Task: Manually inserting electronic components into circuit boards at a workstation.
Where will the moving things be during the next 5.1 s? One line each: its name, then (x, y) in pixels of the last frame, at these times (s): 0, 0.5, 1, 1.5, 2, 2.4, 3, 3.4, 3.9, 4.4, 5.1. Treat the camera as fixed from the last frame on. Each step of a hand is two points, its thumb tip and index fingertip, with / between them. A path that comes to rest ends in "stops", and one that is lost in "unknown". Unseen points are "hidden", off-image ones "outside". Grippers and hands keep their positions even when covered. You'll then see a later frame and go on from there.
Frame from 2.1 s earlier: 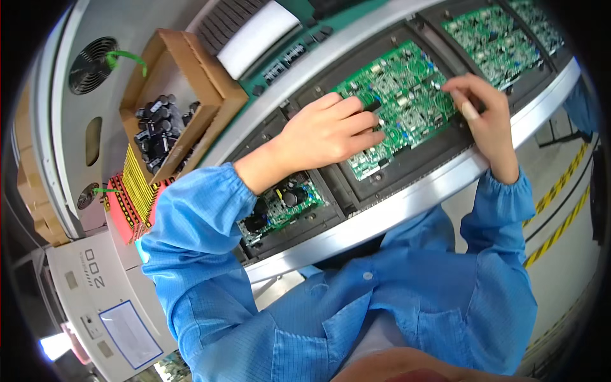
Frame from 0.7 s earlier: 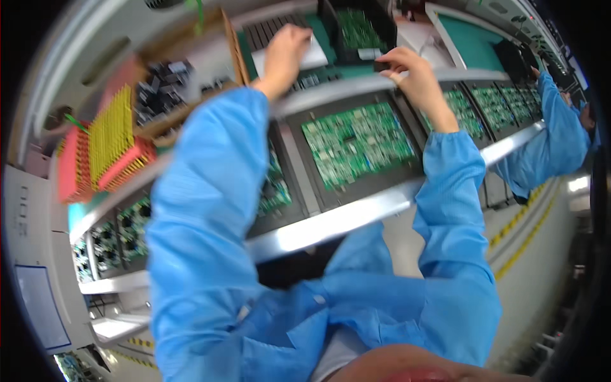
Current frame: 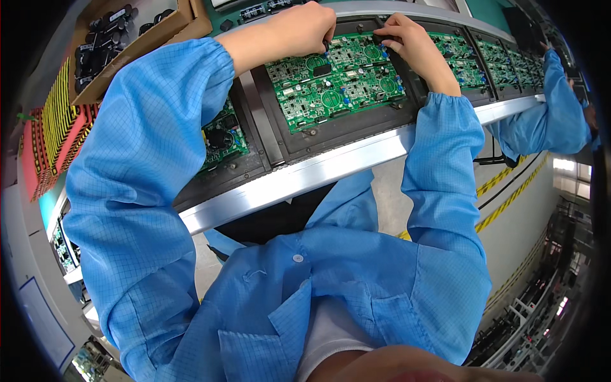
yellow and black transformer: hidden hidden hidden hidden hidden hidden hidden (89, 47) (366, 38) (360, 43) (346, 43)
yellow and black transformer: hidden hidden hidden hidden hidden hidden hidden (96, 37) (377, 38) (374, 43) (359, 43)
small black relay: (326, 44) (336, 52) (337, 78) (334, 78) hidden hidden hidden hidden (332, 81) stops
small black relay: (380, 39) (396, 69) hidden hidden hidden hidden hidden hidden hidden hidden hidden
left hand: (319, 43)/(322, 37) (336, 59)/(338, 47) (331, 76)/(340, 68) (327, 85)/(330, 71) (91, 156)/(88, 146) (62, 154)/(54, 151) (61, 153)/(52, 148) (61, 157)/(54, 152) (58, 160)/(52, 154) (57, 163)/(51, 153) (180, 75)/(178, 53)
right hand: (384, 39)/(378, 26) (403, 71)/(398, 61) (405, 61)/(401, 56) (408, 56)/(403, 50) (371, 17)/(365, 13) (84, 106)/(70, 104) (86, 98)/(80, 97) (100, 23)/(89, 25) (376, 45)/(372, 28) (368, 51)/(364, 35) (356, 49)/(351, 33)

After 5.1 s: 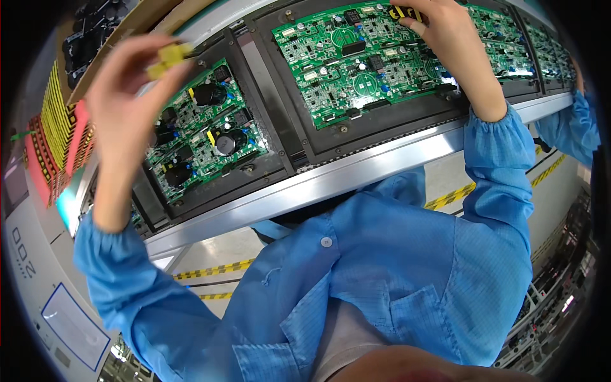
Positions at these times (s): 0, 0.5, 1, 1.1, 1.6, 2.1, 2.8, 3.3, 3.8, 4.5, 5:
yellow and black transformer: (413, 14) (449, 21) (428, 60) (426, 60) (425, 62) (416, 61) (422, 60) stops
yellow and black transformer: (174, 54) (320, 27) (327, 25) (327, 26) (321, 31) stops
yellow and black transformer: (158, 69) (304, 27) (310, 21) (306, 17) (342, 81) (335, 84) (343, 82) stops
black cylindrical capacitor: hidden hidden hidden hidden hidden hidden hidden hidden hidden outside (336, 2)
black cylindrical capacitor: hidden hidden hidden hidden hidden hidden hidden hidden hidden outside (424, 11)
left hand: (175, 65)/(168, 37) (316, 37)/(322, 19) (328, 31)/(324, 16) (314, 31)/(312, 13) (332, 91)/(347, 74) (328, 90)/(335, 78) unknown
right hand: (407, 20)/outside (449, 34)/(448, 8) (434, 72)/(430, 47) (434, 71)/(429, 48) (436, 74)/(435, 54) (426, 69)/(421, 50) (430, 72)/(429, 56) (423, 56)/(426, 42) (458, 37)/(453, 32) outside (440, 25)/(417, 0)

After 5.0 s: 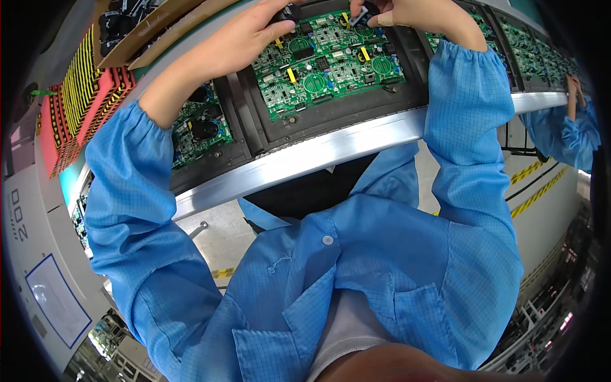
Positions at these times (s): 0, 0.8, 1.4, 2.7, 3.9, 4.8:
black cylindrical capacitor: (285, 15) (293, 33) stops
black cylindrical capacitor: hidden hidden hidden hidden (292, 24) (302, 77)
black cylindrical capacitor: hidden hidden hidden hidden outside (386, 60)
left hand: (302, 17)/outside (297, 47)/(296, 24) outside outside (311, 37)/(300, 1) (302, 95)/(310, 64)
right hand: (381, 23)/(358, 6) (372, 29)/(362, 9) (367, 36)/(360, 16) (369, 30)/(360, 11) (358, 10)/outside (399, 70)/(383, 50)

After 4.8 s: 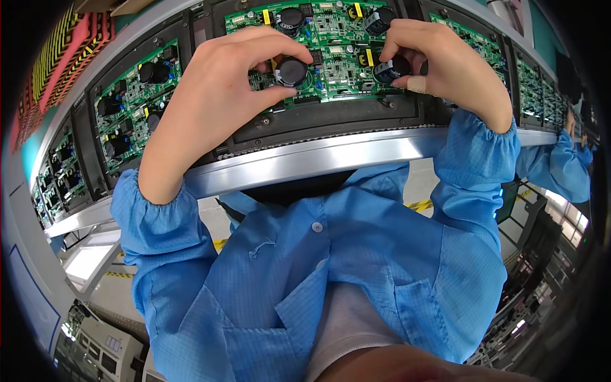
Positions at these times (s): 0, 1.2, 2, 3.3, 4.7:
left hand: (285, 91)/(303, 57) (294, 66)/(308, 39) (302, 59)/(314, 51) (314, 39)/(320, 26) (377, 7)/(376, 1)

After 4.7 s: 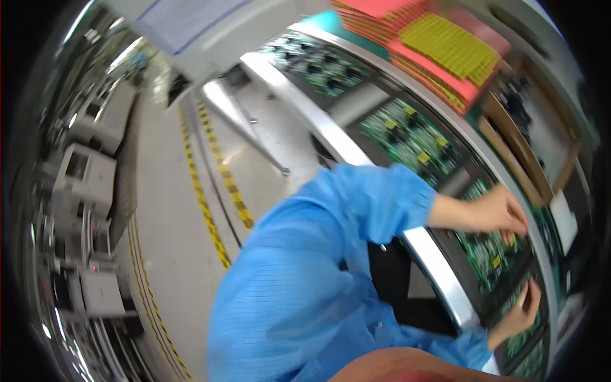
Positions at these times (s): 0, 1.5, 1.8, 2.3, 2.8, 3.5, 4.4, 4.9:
left hand: (522, 231)/(523, 229) (480, 248)/(487, 246) (480, 246)/(488, 249) (481, 267)/(490, 266) (514, 299)/(517, 307) (509, 292)/(511, 301) (546, 256)/(553, 261) (563, 191)/(569, 187)
right hand: (528, 286)/(532, 281) (518, 335)/(524, 333) (518, 336)/(524, 334) (519, 334)/(523, 332) (563, 292)/(562, 294) (560, 296)/(557, 300) (560, 289)/(562, 286) (566, 205)/(571, 193)

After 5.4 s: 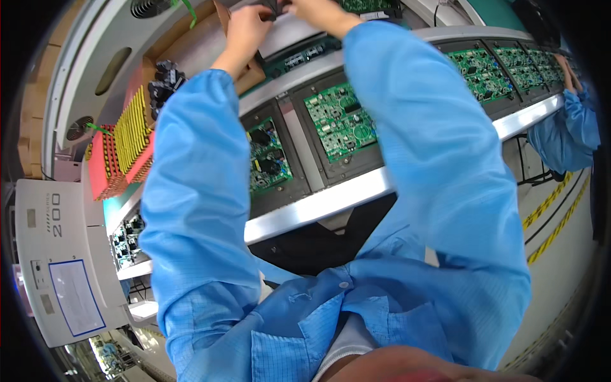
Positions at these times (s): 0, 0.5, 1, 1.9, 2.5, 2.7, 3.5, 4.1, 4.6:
small black relay: (268, 16) (356, 79) (353, 86) hidden hidden hidden hidden (363, 117) (363, 117)
small black relay: (283, 8) (405, 70) (423, 84) hidden hidden hidden hidden hidden hidden
pair of yellow and black transformers: hidden hidden hidden hidden hidden hidden hidden (368, 38) (387, 75)
pair of yellow and black transformers: hidden hidden hidden hidden hidden hidden hidden (127, 132) (311, 95)
left hand: (278, 19)/(277, 8) (350, 80)/(356, 73) (350, 86)/(355, 78) (367, 118)/(371, 115) (170, 142)/(169, 131) (147, 144)/(140, 136) (151, 128)/(146, 119) (129, 143)/(126, 134) (315, 101)/(316, 87)
right hand: (291, 4)/outside (411, 72)/(404, 63) (430, 88)/(422, 77) (431, 80)/(431, 78) (373, 52)/(367, 47) (203, 109)/(192, 105) (158, 122)/(156, 116) (363, 49)/(357, 31) (388, 80)/(379, 67)

